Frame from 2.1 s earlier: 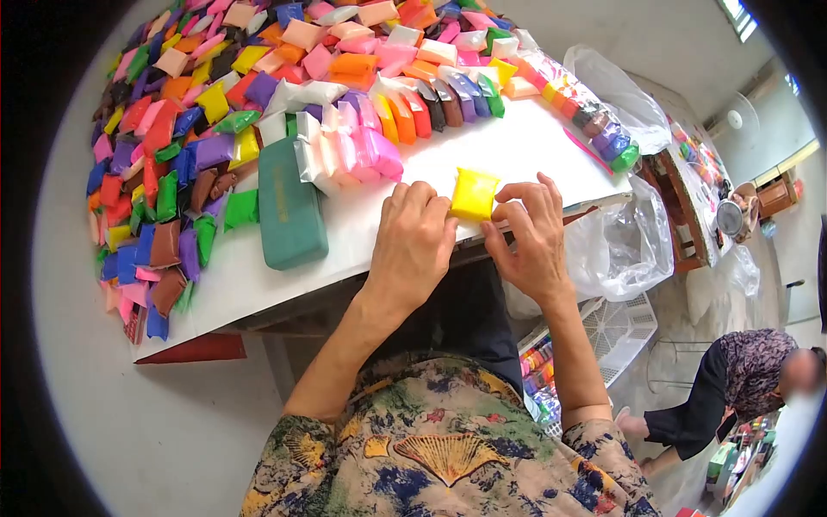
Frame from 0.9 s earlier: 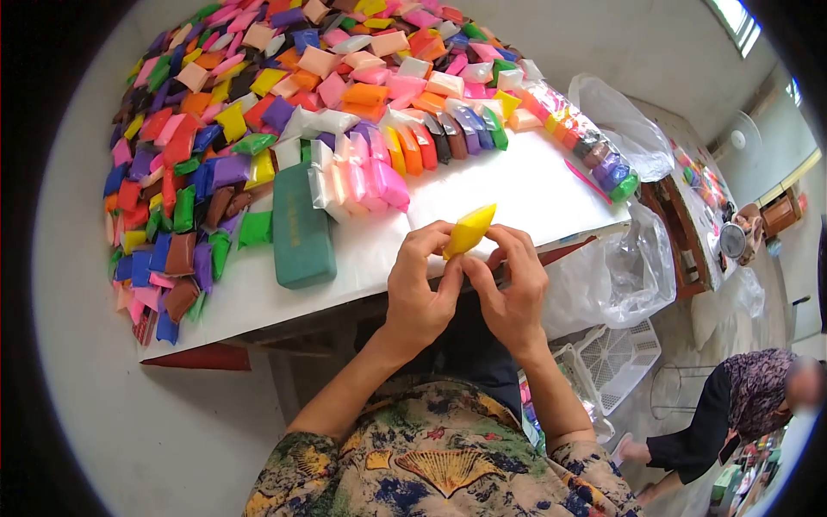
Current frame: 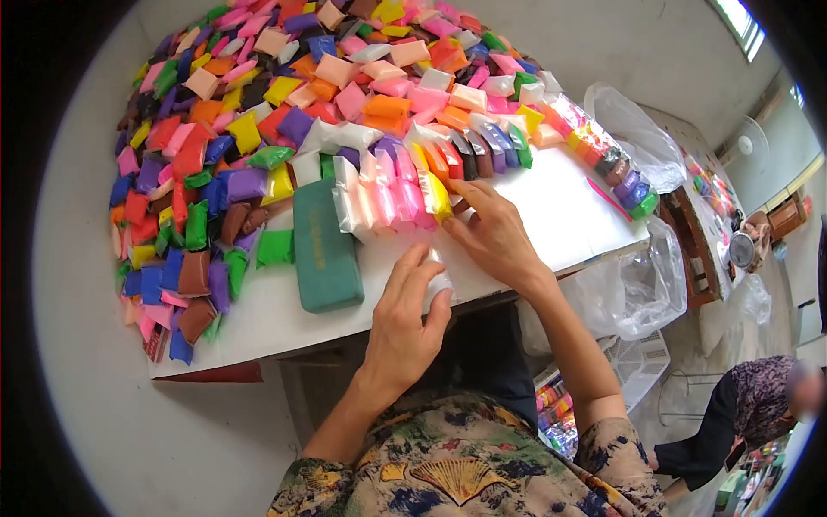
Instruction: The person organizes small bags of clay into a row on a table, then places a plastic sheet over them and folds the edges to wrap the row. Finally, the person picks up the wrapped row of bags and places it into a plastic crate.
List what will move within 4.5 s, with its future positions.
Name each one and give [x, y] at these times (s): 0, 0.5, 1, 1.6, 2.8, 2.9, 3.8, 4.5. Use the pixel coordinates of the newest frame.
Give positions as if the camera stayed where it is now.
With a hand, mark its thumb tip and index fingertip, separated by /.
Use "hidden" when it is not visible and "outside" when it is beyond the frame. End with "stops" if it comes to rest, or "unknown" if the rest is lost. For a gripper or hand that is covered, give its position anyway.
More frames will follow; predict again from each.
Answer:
orange clay bag: [386, 107] [386, 107] [392, 109] [480, 116] [532, 249] [533, 249] [533, 237] [524, 235]
pink plastic clay knife: [610, 199] [610, 199] [610, 199] [610, 199] [610, 199] [610, 199] [589, 206] [538, 232]
left hand: [442, 294]/[437, 266] [355, 176]/[351, 146] [379, 92]/[365, 83] [452, 86]/[437, 91] [523, 229]/[521, 234] [524, 232]/[520, 236] [511, 224]/[511, 226] [510, 221]/[506, 229]
right hand: [447, 220]/[449, 187] [447, 219]/[453, 191] [475, 232]/[479, 212] [529, 178]/[542, 151] [550, 248]/[553, 230] [549, 248]/[552, 230] [595, 211]/[596, 204] [542, 237]/[551, 237]

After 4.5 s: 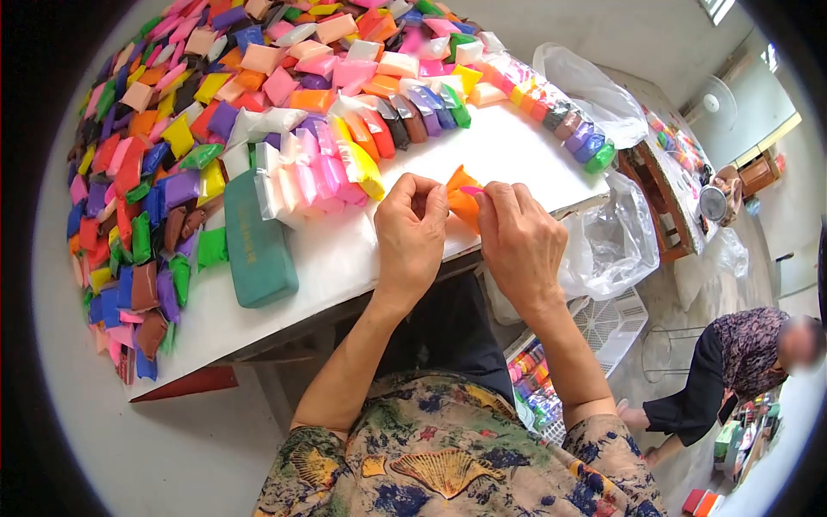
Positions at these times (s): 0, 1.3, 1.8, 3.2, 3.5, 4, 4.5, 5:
pink plastic clay knife: [476, 193] [473, 193] [485, 194] [517, 166] stops
left hand: [443, 184]/[441, 194] [447, 191]/[445, 199] [444, 185]/[445, 195] [442, 173]/[451, 183] [446, 206]/[437, 183] [458, 236]/[448, 223] [452, 232]/[449, 227] [454, 241]/[455, 234]
right hand: [480, 197]/[490, 196] [487, 204]/[497, 199] [466, 204]/[469, 199] [470, 183]/[472, 185] [473, 178]/[480, 189] [476, 230]/[468, 191] [486, 233]/[499, 219] [486, 228]/[499, 226]

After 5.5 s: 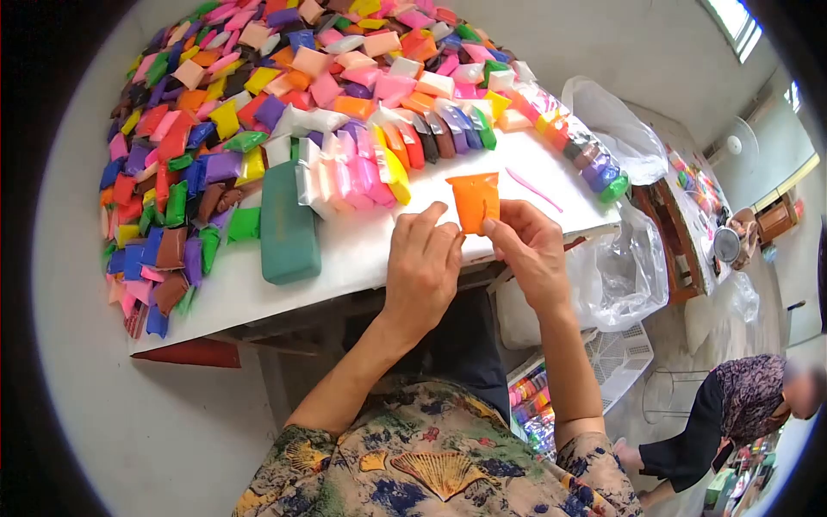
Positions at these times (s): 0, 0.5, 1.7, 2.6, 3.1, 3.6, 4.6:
orange clay bag: [476, 203] [415, 173] stops
red clay bag: [297, 101] [297, 101] [297, 101] [302, 101] [279, 62] [501, 223] [466, 222]
left hand: [453, 243]/[451, 227] [417, 236]/[413, 226] [395, 296]/[392, 284] [283, 106]/[305, 105] [271, 68]/[267, 61] [506, 218]/[499, 222] [448, 227]/[447, 223]
right hand: [486, 219]/[484, 210] [427, 199]/[441, 192] [421, 193]/[428, 174] [450, 203]/[455, 190] [451, 201]/[454, 190] [554, 189]/[514, 197] [466, 235]/[467, 199]

